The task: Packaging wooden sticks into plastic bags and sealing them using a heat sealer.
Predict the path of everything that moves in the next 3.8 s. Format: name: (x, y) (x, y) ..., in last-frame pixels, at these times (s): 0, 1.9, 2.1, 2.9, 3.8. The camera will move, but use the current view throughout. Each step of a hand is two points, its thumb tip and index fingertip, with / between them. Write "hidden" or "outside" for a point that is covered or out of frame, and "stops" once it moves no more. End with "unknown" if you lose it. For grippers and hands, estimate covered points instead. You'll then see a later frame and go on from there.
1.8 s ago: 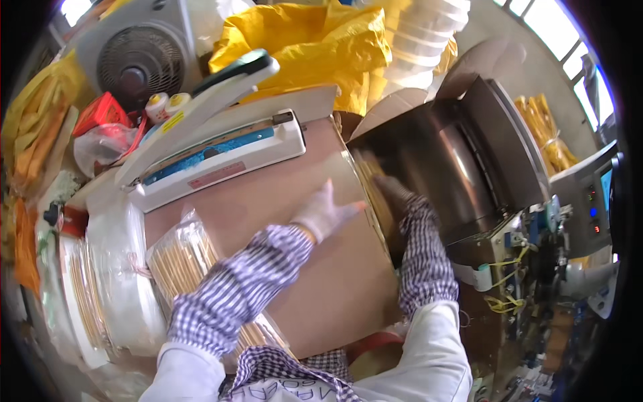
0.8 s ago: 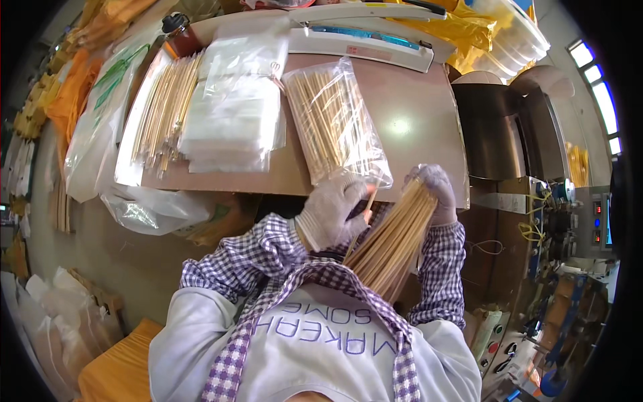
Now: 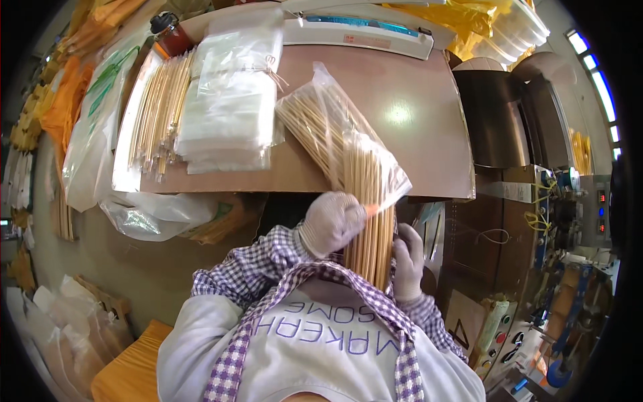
clear plastic bag of wooden sticks: (342, 143) (364, 83) (383, 12) (380, 75) (353, 84)
white heat sealer with lever: (360, 25) (360, 25) (358, 25) (353, 24) (327, 29)
left hand: (362, 221)/(377, 205) (306, 37)/(311, 30) outside (369, 47)/(373, 41) (323, 61)/(328, 67)
right hand: (400, 242)/(403, 225) (429, 54)/(426, 50) unknown

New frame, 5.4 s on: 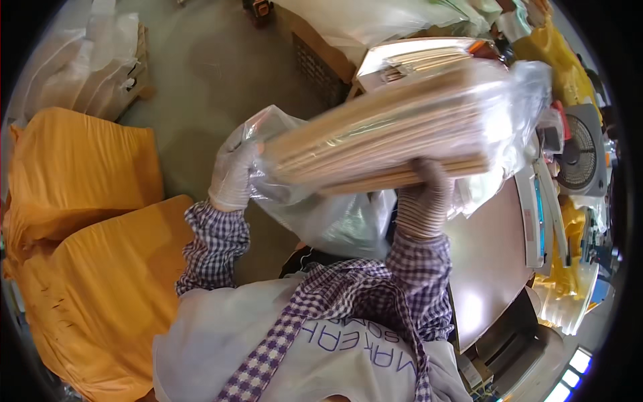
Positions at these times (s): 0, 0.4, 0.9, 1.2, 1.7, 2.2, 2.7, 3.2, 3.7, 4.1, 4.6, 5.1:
clear plastic bag of wooden sticks: (397, 129) (348, 155) hidden hidden hidden hidden hidden hidden hidden hidden hidden hidden
large clear plastic sack: (316, 206) (314, 189) (344, 114) (368, 99) stops
bundle of wooden sticks: hidden hidden hidden hidden (502, 324) (502, 324) (502, 324) (495, 317) (490, 312) (545, 316) (517, 303) (465, 293)
left hand: (257, 143)/(267, 116) (269, 154)/(275, 129) (290, 49)/(299, 40) (444, 71)/(443, 44) (535, 153)/(535, 117) (538, 149)/(539, 111) (530, 188)/(536, 155) (477, 308)/(484, 298) (505, 312)/(513, 289) (521, 331)/(551, 295) (477, 299)/(486, 297) (468, 182)/(470, 173)
right hand: (424, 165)/(429, 142) (350, 171)/(363, 141) (424, 158)/(421, 138) (493, 276)/(494, 273) (453, 325)/(457, 322) (451, 330)/(455, 327) (460, 321)/(464, 320) (490, 312)/(499, 317) (497, 319)/(497, 324) (525, 319)/(531, 308) (502, 308)/(533, 286) (488, 270)/(482, 265)

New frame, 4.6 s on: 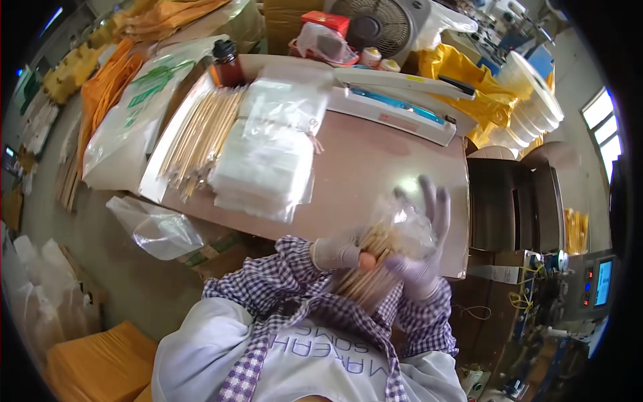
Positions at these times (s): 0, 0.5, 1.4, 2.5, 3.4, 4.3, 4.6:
bundle of wooden sticks: (382, 253) (341, 280) (342, 296) (408, 177) hidden hidden hidden
clear plastic bag of wooden sticks: hidden hidden (308, 177) (399, 172) (361, 198) (371, 196) (371, 196)
left hand: (367, 269)/(393, 245) (288, 174)/(284, 166) (310, 172)/(309, 185) (428, 260)/(423, 253) (392, 194)/(390, 191) (346, 170)/(339, 161) (346, 169)/(341, 159)
right hand: (385, 263)/(423, 186) (368, 223)/(362, 223) (374, 246)/(355, 242) (359, 249)/(357, 237) (461, 163)/(464, 148) (422, 38)/(424, 36) (431, 40)/(435, 38)

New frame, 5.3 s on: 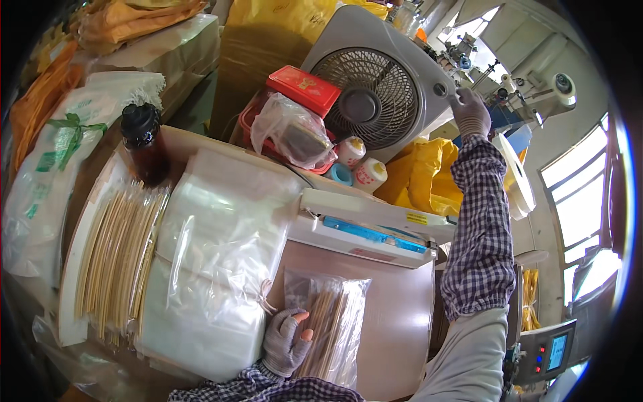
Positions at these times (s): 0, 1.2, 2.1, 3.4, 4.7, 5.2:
bundle of wooden sticks: hidden hidden hidden hidden (453, 318) outside
right hand: (456, 95)/(462, 93) (456, 94)/(463, 96) (502, 146)/(507, 148) (399, 346)/(401, 349) (460, 323)/(452, 295) outside/(449, 375)

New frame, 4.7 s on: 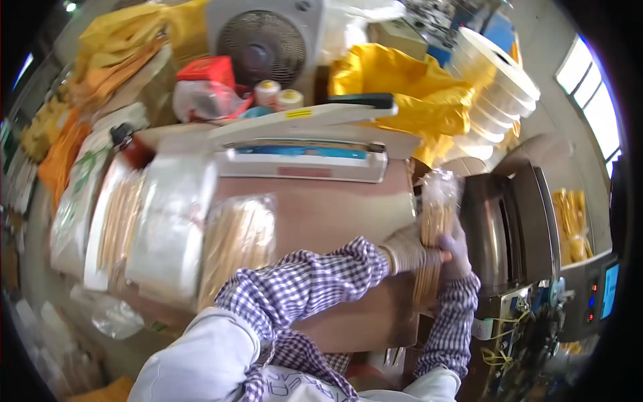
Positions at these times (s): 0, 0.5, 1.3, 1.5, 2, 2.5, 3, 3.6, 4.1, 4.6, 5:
white heat sealer with lever: (299, 146) (299, 146) (299, 146) (299, 146) (299, 146) (299, 146) (299, 146) (299, 146) (299, 146) (317, 140) (331, 142)
clear plastic bag of wooden sticks: (237, 251) (237, 251) (238, 279) (250, 274) (230, 320) (306, 375) (265, 236) (244, 294) (245, 280) (302, 229) (316, 223)
bundle of wooden sticks: (434, 236) (335, 340) (266, 386) (249, 383) (289, 345) hidden hidden hidden hidden hidden hidden
left hand: (446, 262)/(441, 230) (336, 361)/(353, 308) (248, 316)/(247, 304) (262, 284)/(270, 293) (280, 379)/(277, 374) (267, 354)/(279, 340) (123, 175)/(138, 171) (146, 248)/(155, 248) (150, 307)/(144, 192) (284, 202)/(302, 186) (296, 168)/(309, 171)
right hand: (441, 240)/(435, 210) (302, 376)/(370, 299) (275, 339)/(277, 342) (251, 338)/(248, 340) (305, 360)/(299, 341) (325, 326)/(317, 316) (391, 261)/(361, 240) (307, 306)/(303, 298) (308, 260)/(303, 249) (399, 105)/(410, 86) (429, 108)/(432, 83)

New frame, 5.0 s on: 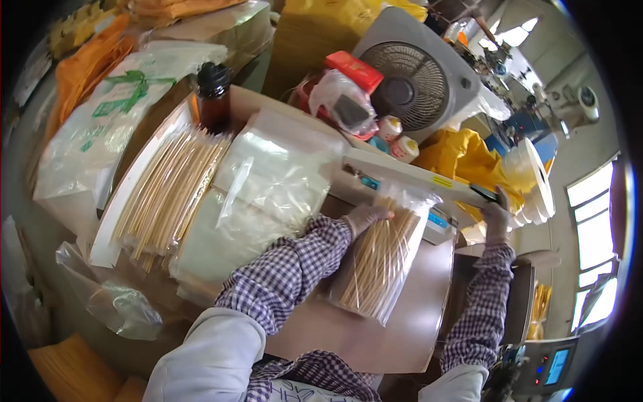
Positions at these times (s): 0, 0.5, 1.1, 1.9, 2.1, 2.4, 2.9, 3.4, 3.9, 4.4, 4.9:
large clear plastic sack: (113, 299) (113, 299) (113, 299) (113, 299) (113, 299) (113, 299) (113, 299) (113, 299) (113, 299) (136, 286) (156, 358)
clear plastic bag of wooden sticks: (384, 256) (394, 250) (380, 254) (387, 251) (389, 254) (389, 257) (374, 252) (375, 247) (300, 349) (60, 310) (158, 309)
left hand: (392, 210)/(391, 212) (399, 201)/(396, 204) (384, 199)/(380, 204) (383, 190)/(383, 210) (385, 191)/(385, 211) (387, 193)/(386, 213) (361, 181)/(356, 191) (368, 250)/(360, 237) (279, 393)/(256, 338) (66, 268)/(68, 267) (102, 388)/(110, 386)
right hand: (489, 203)/(495, 185) (495, 207)/(493, 187) (445, 226)/(456, 197) (448, 228)/(462, 203) (450, 229)/(464, 205) (450, 229)/(465, 208) (435, 226)/(456, 203) (389, 256)/(398, 243) (325, 363)/(318, 328) (100, 345)/(95, 336) (182, 332)/(177, 310)

